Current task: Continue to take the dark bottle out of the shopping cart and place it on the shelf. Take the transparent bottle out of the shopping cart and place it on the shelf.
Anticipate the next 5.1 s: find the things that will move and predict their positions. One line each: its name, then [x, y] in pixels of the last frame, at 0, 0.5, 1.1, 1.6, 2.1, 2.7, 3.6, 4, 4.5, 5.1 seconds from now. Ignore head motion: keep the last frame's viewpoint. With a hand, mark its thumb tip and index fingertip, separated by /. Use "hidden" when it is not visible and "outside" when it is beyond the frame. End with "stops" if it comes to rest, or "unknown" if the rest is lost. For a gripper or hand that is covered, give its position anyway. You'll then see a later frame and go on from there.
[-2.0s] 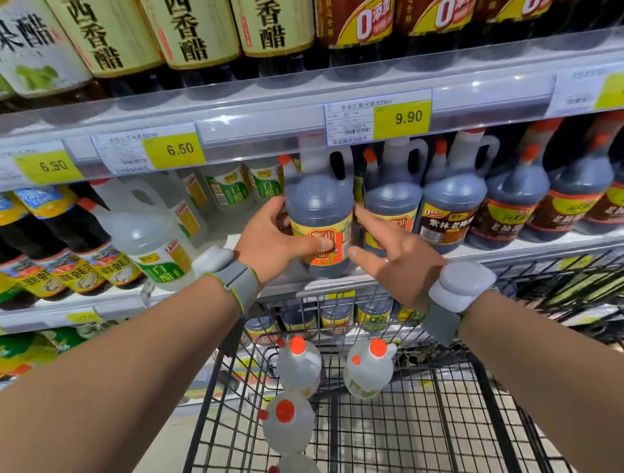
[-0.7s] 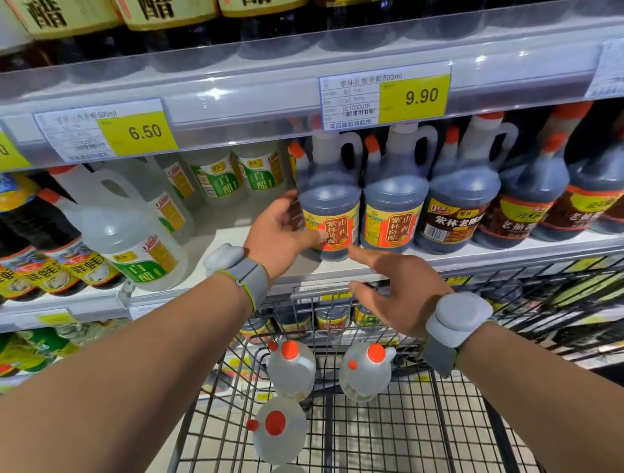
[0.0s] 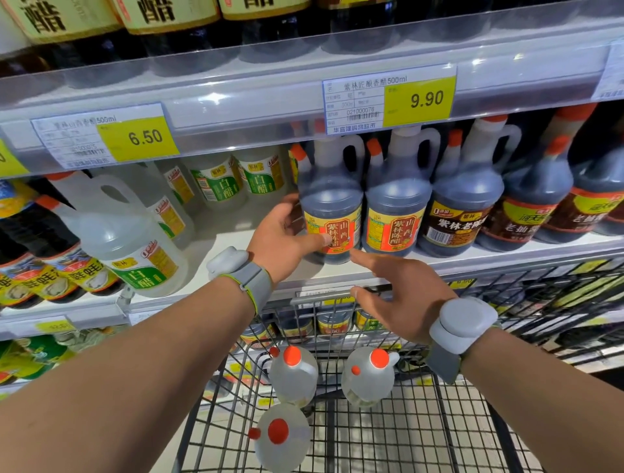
transparent vinegar bottle with green label: [369, 376] [369, 376] [369, 376] [369, 376] [382, 372] [381, 379] [369, 343] [345, 305] [296, 269] [260, 212]
left hand: [324, 242]/[307, 206] [332, 239]/[305, 201] [336, 290]/[329, 261] [382, 369]/[374, 317] [396, 372]/[379, 346] [387, 345]/[379, 339] [368, 332]/[361, 294] [342, 346]/[336, 285] [291, 317]/[291, 263] [264, 232]/[256, 203]
right hand: [352, 286]/[350, 241] [352, 286]/[352, 240] [363, 307]/[363, 246] [378, 360]/[375, 292] [408, 388]/[403, 324] [407, 396]/[406, 336] [379, 379]/[365, 337] [355, 337]/[344, 301] [290, 306]/[296, 262] [304, 319]/[317, 256]

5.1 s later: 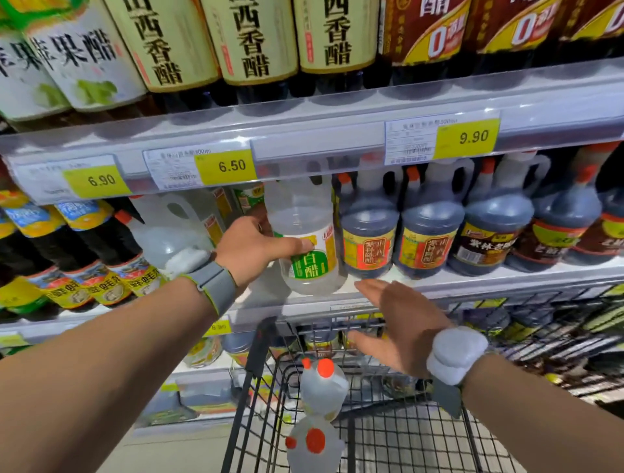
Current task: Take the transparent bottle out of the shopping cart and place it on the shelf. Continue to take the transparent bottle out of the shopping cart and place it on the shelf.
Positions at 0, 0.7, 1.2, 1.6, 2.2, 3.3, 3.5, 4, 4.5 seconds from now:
transparent vinegar bottle with green label: [303, 229] [301, 231] [303, 231] [304, 226] [309, 207] [309, 201] [309, 203] [308, 202] [313, 240]
left hand: [313, 248]/[300, 221] [309, 263]/[288, 231] [318, 270]/[286, 230] [319, 262]/[286, 230] [324, 232]/[288, 210] [321, 227]/[288, 200] [322, 227]/[287, 199] [318, 227]/[289, 200] [328, 307]/[312, 257]
right hand: [345, 330]/[354, 271] [329, 324]/[332, 262] [325, 326]/[329, 269] [317, 303]/[330, 260] [318, 317]/[326, 270] [318, 318]/[326, 270] [317, 318]/[326, 270] [317, 321]/[326, 273] [330, 335]/[333, 280]

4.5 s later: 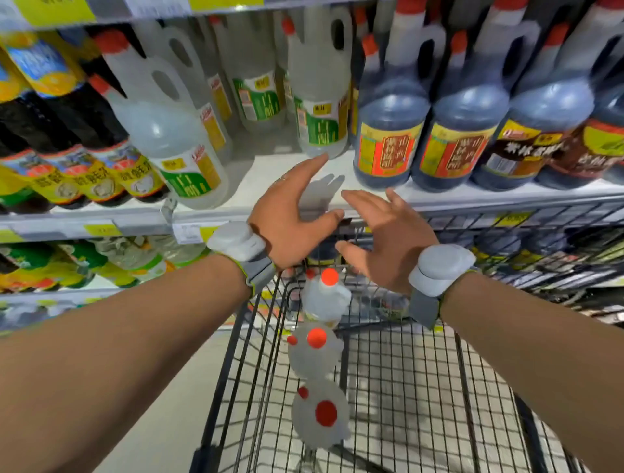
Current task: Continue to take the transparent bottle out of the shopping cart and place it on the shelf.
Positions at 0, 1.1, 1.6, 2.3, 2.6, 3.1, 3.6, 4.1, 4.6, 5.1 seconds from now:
transparent vinegar bottle with green label: [326, 297] [334, 304] [357, 282] [364, 249] [365, 220] [350, 151] [316, 128] [319, 132] [323, 129] [323, 129]
left hand: [337, 210]/[322, 156] [325, 296]/[334, 279] [357, 261]/[349, 245] [363, 264]/[352, 221] [366, 263]/[353, 216] [343, 197]/[344, 154] [319, 158]/[308, 119] [324, 166]/[308, 129] [332, 189]/[301, 111] [339, 210]/[329, 152]
right hand: [338, 240]/[344, 184] [350, 318]/[361, 258] [352, 322]/[363, 264] [368, 282]/[362, 237] [373, 257]/[366, 219] [364, 175]/[359, 139] [357, 233]/[364, 162] [352, 246]/[354, 175] stops

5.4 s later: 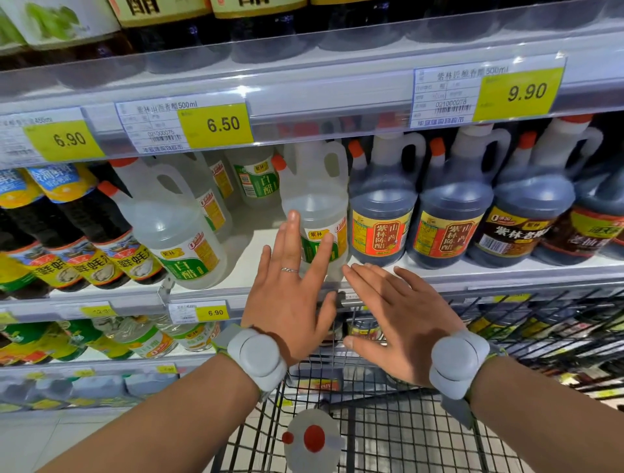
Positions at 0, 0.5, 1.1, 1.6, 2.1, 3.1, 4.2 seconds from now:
transparent vinegar bottle with green label: [313, 442] [313, 442] [313, 442] [313, 442] [318, 441] [320, 444] [316, 319]
left hand: [331, 293]/[323, 236] [328, 291]/[322, 236] [317, 341]/[314, 271] [332, 451]/[332, 335] outside/[313, 415] [322, 434]/[311, 422] [276, 356]/[289, 289]
right hand: [346, 336]/[347, 262] [345, 335]/[348, 265] [346, 331]/[354, 256] [334, 408]/[346, 319] [325, 448]/[340, 364] [323, 452]/[339, 363] [293, 360]/[298, 298]

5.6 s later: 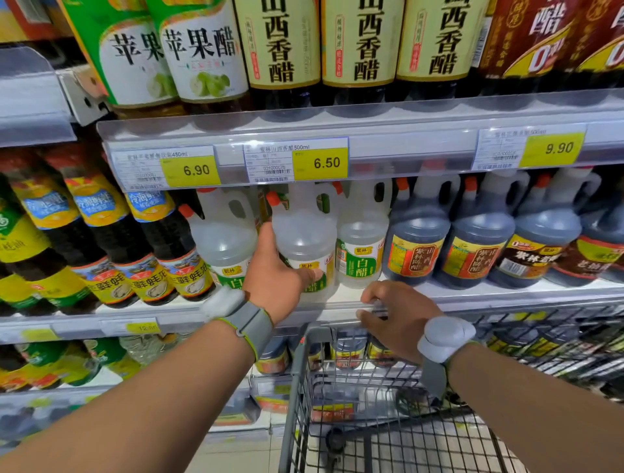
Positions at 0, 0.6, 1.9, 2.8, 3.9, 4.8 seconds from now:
transparent vinegar bottle with green label: [306, 239] [304, 238] [303, 225] [293, 217] [294, 227] [294, 227]
left hand: [321, 273]/[293, 226] [317, 269]/[290, 232] [313, 299]/[321, 246] [321, 262]/[311, 232] [356, 399]/[356, 338] outside
right hand: [358, 308]/[363, 299] [353, 323]/[356, 291] [355, 327]/[357, 300] [354, 329]/[356, 298] [363, 381]/[363, 317] [408, 454]/[403, 389]

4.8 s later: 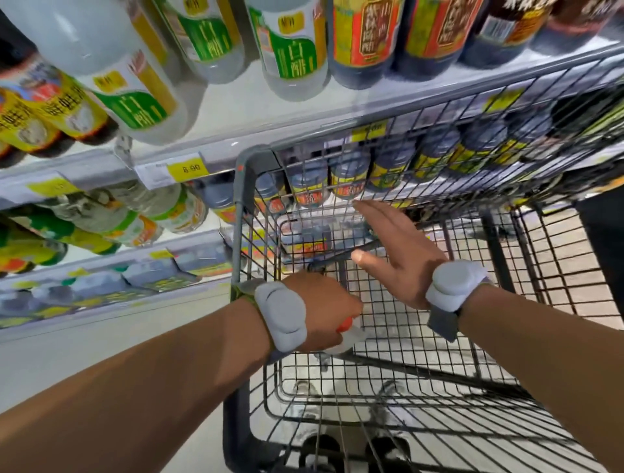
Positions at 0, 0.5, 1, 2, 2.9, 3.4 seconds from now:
transparent vinegar bottle with green label: [344, 334] [339, 300] [319, 212] outside outside outside
left hand: [344, 330]/[343, 317] [351, 290]/[345, 275] [316, 146]/[315, 150] [213, 95]/outside [218, 106]/[148, 11] [222, 124]/[217, 59]
right hand: [356, 251]/[357, 201] [355, 246]/[351, 211] [317, 254]/[326, 189] [170, 55]/outside [191, 55]/[212, 7] [243, 91]/[236, 15]

